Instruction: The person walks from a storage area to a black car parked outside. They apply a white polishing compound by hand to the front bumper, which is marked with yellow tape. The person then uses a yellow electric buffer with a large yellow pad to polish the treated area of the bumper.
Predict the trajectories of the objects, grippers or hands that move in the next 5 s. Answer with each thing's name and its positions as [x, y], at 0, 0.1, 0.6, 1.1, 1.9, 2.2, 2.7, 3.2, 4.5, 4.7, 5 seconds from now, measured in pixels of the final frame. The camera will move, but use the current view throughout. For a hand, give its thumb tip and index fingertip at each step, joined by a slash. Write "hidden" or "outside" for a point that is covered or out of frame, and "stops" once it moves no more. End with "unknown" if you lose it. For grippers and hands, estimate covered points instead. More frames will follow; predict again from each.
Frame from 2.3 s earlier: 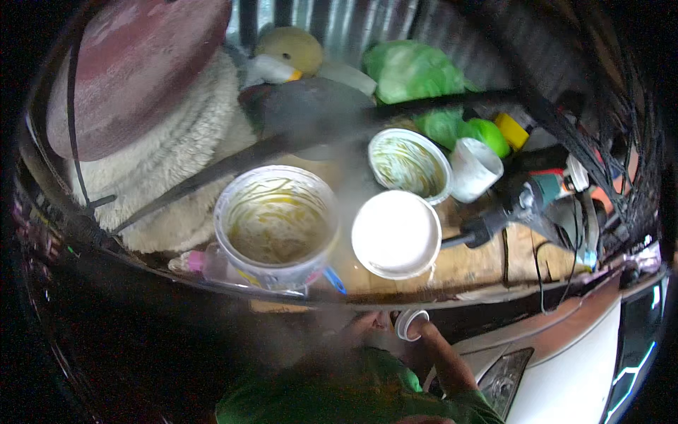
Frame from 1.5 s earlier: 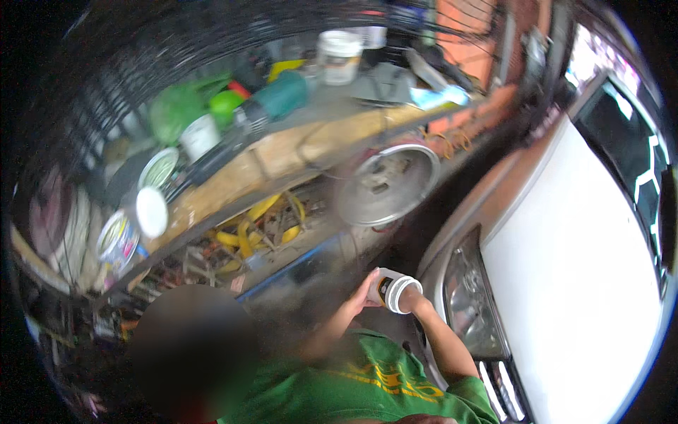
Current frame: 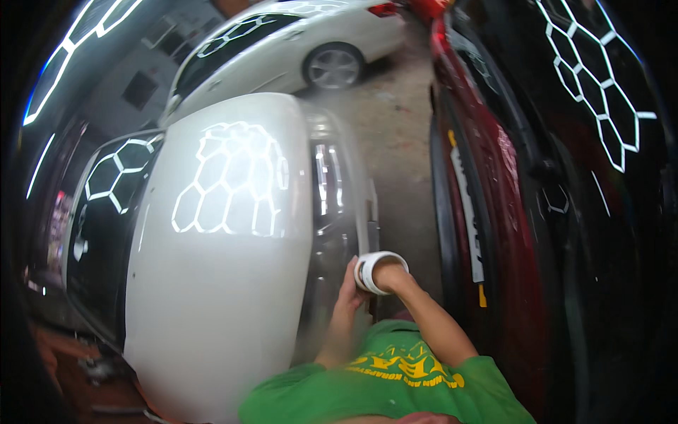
white tub of polishing compound: [377, 272] [391, 255] [412, 182] [403, 151] [362, 102] [335, 91] [289, 78] [251, 93] [174, 144] [166, 149] [155, 159]
left hand: [351, 259]/[372, 260] [366, 239]/[385, 243] [397, 159]/[410, 171] [387, 135]/[398, 146] [352, 94]/[362, 98] [320, 91]/[330, 93] [276, 82]/[286, 83] [241, 98]/[248, 99] [167, 148]/[173, 149] [160, 153]/[165, 153] [150, 163]/[155, 163]
right hand: [361, 275]/[361, 270] [376, 255]/[376, 251] [398, 178]/[399, 175] [395, 150]/[393, 149] [359, 99]/[358, 102] [332, 90]/[328, 92] [292, 85]/[289, 89] [252, 95]/[249, 100] [175, 145]/[174, 149] [169, 154]/[168, 157] [159, 161]/[157, 165]

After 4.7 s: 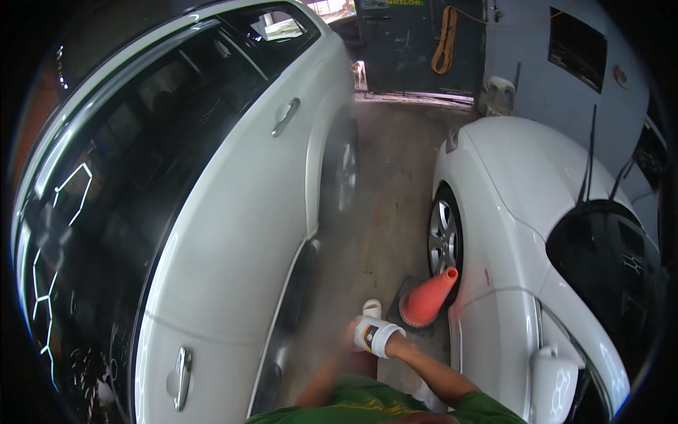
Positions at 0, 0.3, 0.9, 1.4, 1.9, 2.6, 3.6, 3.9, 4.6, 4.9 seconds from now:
white tub of polishing compound: [376, 336] [378, 250] [377, 158] [389, 105] [380, 89] [352, 75] [335, 64] [342, 62] [357, 54] [371, 54]
left hand: [359, 316]/[368, 324] [360, 231]/[368, 243] [375, 143]/[378, 156] [379, 96]/[385, 108] [371, 83]/[374, 92] [343, 72]/[346, 78] [329, 61]/[331, 65] [339, 59]/[341, 63] [359, 51]/[359, 55] [373, 52]/[373, 55]
right hand: [361, 340]/[357, 331] [371, 264]/[364, 253] [377, 182]/[373, 175] [386, 120]/[382, 118] [375, 88]/[372, 90] [349, 73]/[346, 76] [332, 52]/[332, 54] [339, 54]/[339, 54] [354, 45]/[355, 46] [369, 48]/[370, 50]

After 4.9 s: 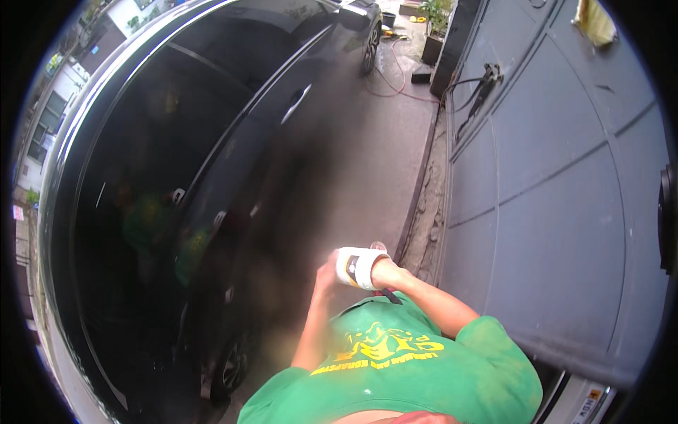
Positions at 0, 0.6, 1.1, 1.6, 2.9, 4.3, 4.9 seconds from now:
white tub of polishing compound: [359, 267] [403, 120] [411, 61] [414, 27] outside outside outside
left hand: [336, 251]/[345, 254] [390, 107]/[394, 115] [402, 49]/[403, 59] [406, 17]/[405, 27] outside/[416, 0] outside outside
right hand: [356, 278]/[353, 271] [396, 112]/[393, 112] [404, 52]/[398, 50] [414, 21]/[409, 21] outside outside outside

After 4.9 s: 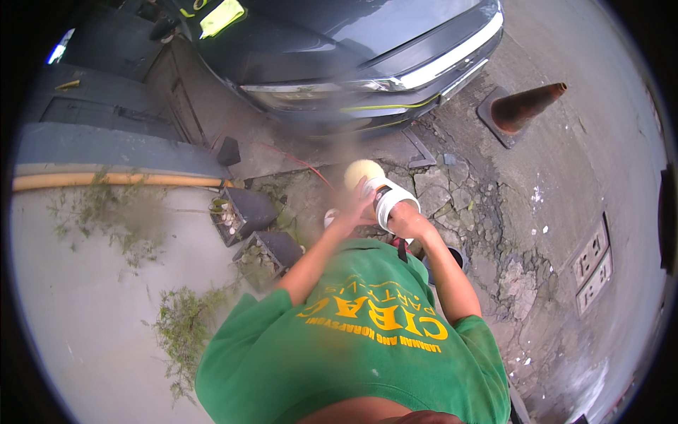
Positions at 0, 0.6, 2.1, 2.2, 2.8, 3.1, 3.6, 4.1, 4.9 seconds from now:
white tub of polishing compound: [390, 202] [362, 205] [329, 177] [330, 179] [332, 187] [333, 188] [335, 191] [330, 198] [335, 203]
left hand: [372, 192]/[367, 182] [372, 229]/[353, 196] [325, 204]/[305, 208] [323, 205]/[304, 211] [313, 200]/[297, 214] [315, 201]/[298, 213] [321, 204]/[310, 213] [316, 207]/[306, 219] [326, 222]/[317, 224]
right hand: [386, 221]/[380, 209] [385, 231]/[376, 231] [419, 128]/[417, 127] [423, 124]/[422, 123] [403, 120]/[411, 113] [416, 117]/[423, 109] [433, 121]/[431, 112] [432, 107]/[435, 104] [434, 115]/[434, 104]

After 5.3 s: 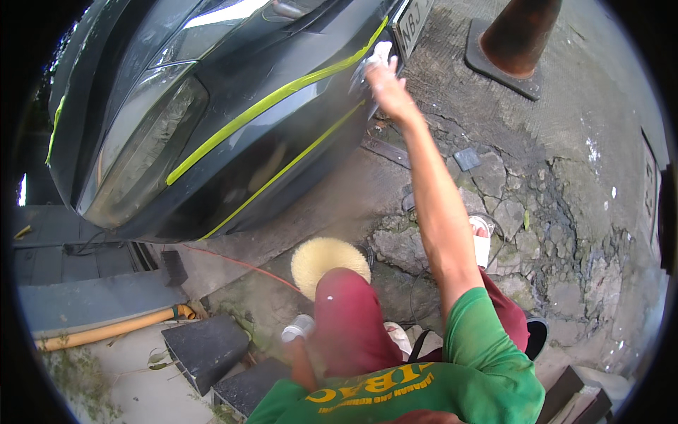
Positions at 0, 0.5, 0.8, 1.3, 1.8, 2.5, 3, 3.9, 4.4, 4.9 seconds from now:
left hand: [299, 339]/[280, 340] [273, 294]/[244, 292] [325, 273]/[317, 258] unknown
right hand: [362, 67]/[373, 56] [329, 103]/[347, 85] [315, 110]/[348, 90] [352, 104]/[355, 97] [384, 86]/[394, 69] [373, 96]/[380, 67] [320, 183]/[324, 147] [360, 104]/[365, 77] [389, 91]/[374, 67] [359, 121]/[366, 99]

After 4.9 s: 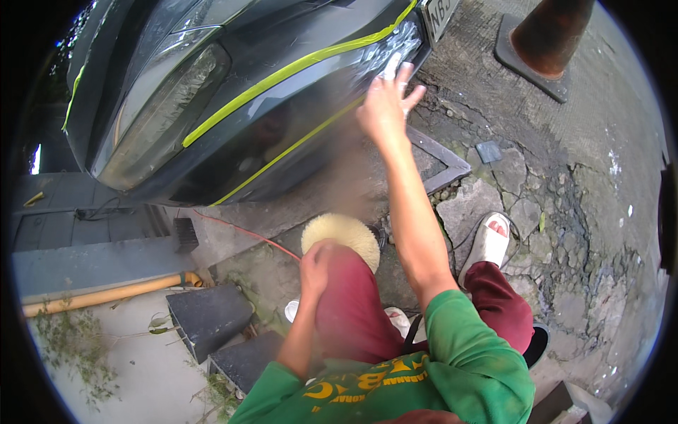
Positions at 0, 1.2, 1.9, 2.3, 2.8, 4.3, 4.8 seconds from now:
yellow electric buffer with wool pad: [341, 236] [341, 236] [356, 248] [354, 245] [345, 249] [277, 275] [136, 384]
left hand: [329, 248]/[332, 243] [300, 257]/[297, 250] [375, 267]/[362, 258] [374, 269]/[361, 258] [369, 267]/[355, 255] [331, 286]/[308, 266] [197, 364]/[170, 302]
right hand: [374, 101]/[383, 80] [355, 119]/[366, 87] [275, 133]/[309, 80] [325, 74]/[301, 80] [307, 138]/[297, 136] [284, 144]/[295, 138] [283, 187]/[279, 166]

